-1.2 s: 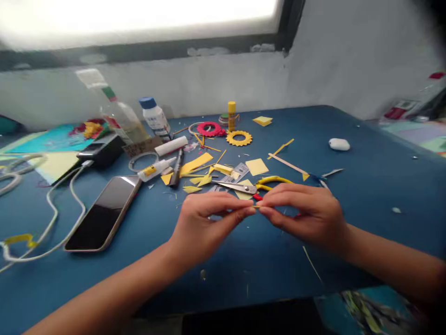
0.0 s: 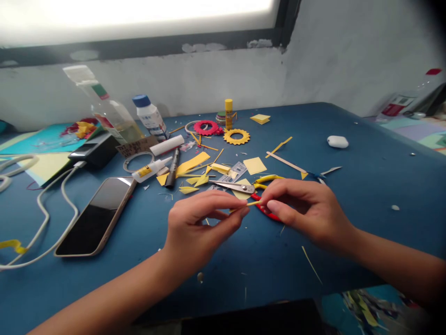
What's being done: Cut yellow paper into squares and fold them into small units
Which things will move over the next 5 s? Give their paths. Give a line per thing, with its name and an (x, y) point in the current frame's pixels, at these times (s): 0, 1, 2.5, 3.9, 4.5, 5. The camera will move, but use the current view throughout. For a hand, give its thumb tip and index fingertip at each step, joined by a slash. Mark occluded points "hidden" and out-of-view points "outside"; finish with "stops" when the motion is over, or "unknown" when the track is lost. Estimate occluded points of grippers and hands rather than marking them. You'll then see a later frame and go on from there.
small folded yellow paper unit: (254, 204) (251, 207) (248, 203) (247, 202) (247, 203) (237, 192)
left hand: (243, 214)/(250, 208) (249, 214)/(251, 209) (245, 200)/(253, 203) (251, 210)/(256, 202) (250, 208)/(254, 199) (233, 195)/(238, 191)
right hand: (266, 204)/(263, 209) (264, 210)/(266, 213) (255, 201)/(260, 209) (246, 214)/(252, 218) (251, 208)/(251, 211) (248, 211)/(254, 215)

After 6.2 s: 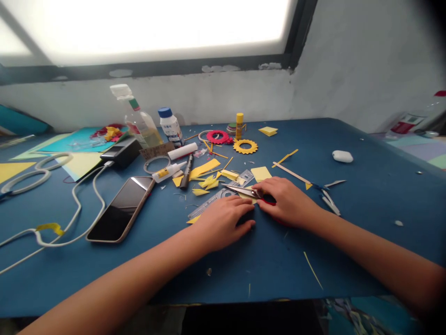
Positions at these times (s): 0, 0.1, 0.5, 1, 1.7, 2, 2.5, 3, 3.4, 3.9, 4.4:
scissors with red and yellow handles: (256, 194) (259, 192) (275, 186) stops
left hand: (254, 223)/(258, 211) (256, 224)/(257, 209) (254, 215)/(253, 208) (253, 210)/(252, 201) (262, 204)/(257, 199) (262, 202)/(258, 199) (256, 200)/(258, 199) stops
right hand: (260, 201)/(252, 191) (265, 198)/(257, 187) (277, 190)/(269, 180) (255, 211)/(249, 196) (257, 209)/(257, 200) (259, 204)/(258, 206) (263, 199)/(262, 201) (263, 200)/(262, 201) (264, 199)/(261, 201) (262, 200)/(261, 204) (263, 200)/(261, 204)

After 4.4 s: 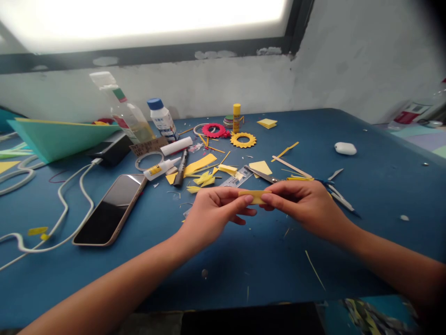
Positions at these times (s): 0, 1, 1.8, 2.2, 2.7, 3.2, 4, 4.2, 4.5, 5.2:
yellow paper square: (253, 196) (254, 199) (241, 194) (234, 190) (208, 175) (207, 176) (206, 177) stops
scissors with red and yellow handles: (276, 184) (276, 184) (279, 183) (286, 169) (255, 194) (255, 205) (256, 207) stops
left hand: (255, 198)/(257, 199) (258, 209)/(261, 195) (254, 196)/(240, 185) (248, 195)/(246, 184) (230, 177)/(220, 164) (231, 177)/(219, 165) (229, 177)/(219, 164) stops
right hand: (262, 198)/(260, 202) (266, 200)/(266, 186) (295, 197)/(296, 192) (286, 196)/(290, 181) (264, 224)/(249, 221) (267, 266)/(247, 229) (280, 255)/(250, 230) (280, 254)/(249, 232) (268, 240)/(249, 233) (262, 232)/(252, 237)

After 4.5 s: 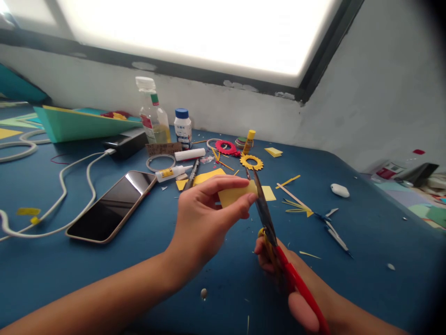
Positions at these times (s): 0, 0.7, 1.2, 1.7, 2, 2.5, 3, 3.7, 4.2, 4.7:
scissors with red and yellow handles: (269, 230) (268, 232) (269, 232) (269, 232) (270, 234) (270, 234) (270, 233) (269, 235) (279, 221) (280, 219)
left hand: (260, 198)/(251, 185) (259, 198)/(251, 184) (259, 197)/(250, 184) (259, 198)/(250, 186) (260, 198)/(250, 186) (259, 198)/(250, 185) (259, 197)/(249, 184) (257, 196)/(250, 184) (258, 195)/(246, 181) (246, 180)/(242, 189)
right hand: (282, 266)/(253, 255) (274, 257)/(256, 260) (273, 262)/(258, 266) (274, 271)/(259, 267) (275, 271)/(260, 266) (267, 267)/(257, 265) (273, 270)/(256, 262) (274, 269)/(265, 274) (302, 259)/(269, 257) unknown

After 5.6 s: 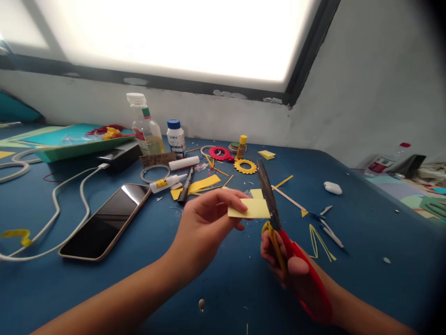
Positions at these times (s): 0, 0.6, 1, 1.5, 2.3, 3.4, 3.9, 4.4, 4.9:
yellow paper square: (249, 208) (266, 236) (255, 222) (233, 202) (231, 205) (231, 204) (235, 200) (252, 220) (221, 159)
scissors with red and yellow handles: (275, 220) (326, 209) (307, 211) (268, 236) (264, 241) (264, 245) (254, 221) (252, 224) (252, 224)
left hand: (250, 211)/(249, 216) (260, 231)/(266, 212) (270, 230)/(266, 238) (249, 206)/(250, 213) (249, 209)/(250, 210) (247, 207)/(248, 211) (249, 206)/(249, 215) (266, 227)/(265, 238) (229, 158)/(231, 164)
right hand: (304, 260)/(263, 252) (280, 232)/(284, 225) (289, 236)/(275, 234) (278, 273)/(253, 260) (258, 259)/(248, 267) (275, 278)/(261, 283) (265, 235)/(263, 221) (262, 228)/(260, 232) outside/(119, 332)

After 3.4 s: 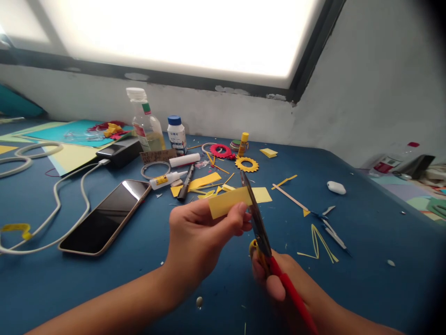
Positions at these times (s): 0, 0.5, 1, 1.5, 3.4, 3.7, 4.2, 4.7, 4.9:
yellow paper square: (230, 202) (234, 198) (251, 219) (221, 156) (196, 139) (234, 140) (247, 212) (254, 215) (254, 217)
scissors with red and yellow handles: (263, 245) (254, 219) stops
left hand: (246, 205)/(247, 209) (248, 205)/(248, 214) (266, 226)/(264, 237) (229, 155)/(231, 161) (202, 128)/(203, 130) (238, 142)/(241, 150) (253, 219)/(259, 207) (263, 226)/(259, 207) (263, 230)/(259, 209)
right hand: (273, 278)/(259, 283) (265, 234)/(263, 219) (262, 227)/(260, 231) outside/(112, 329) unknown

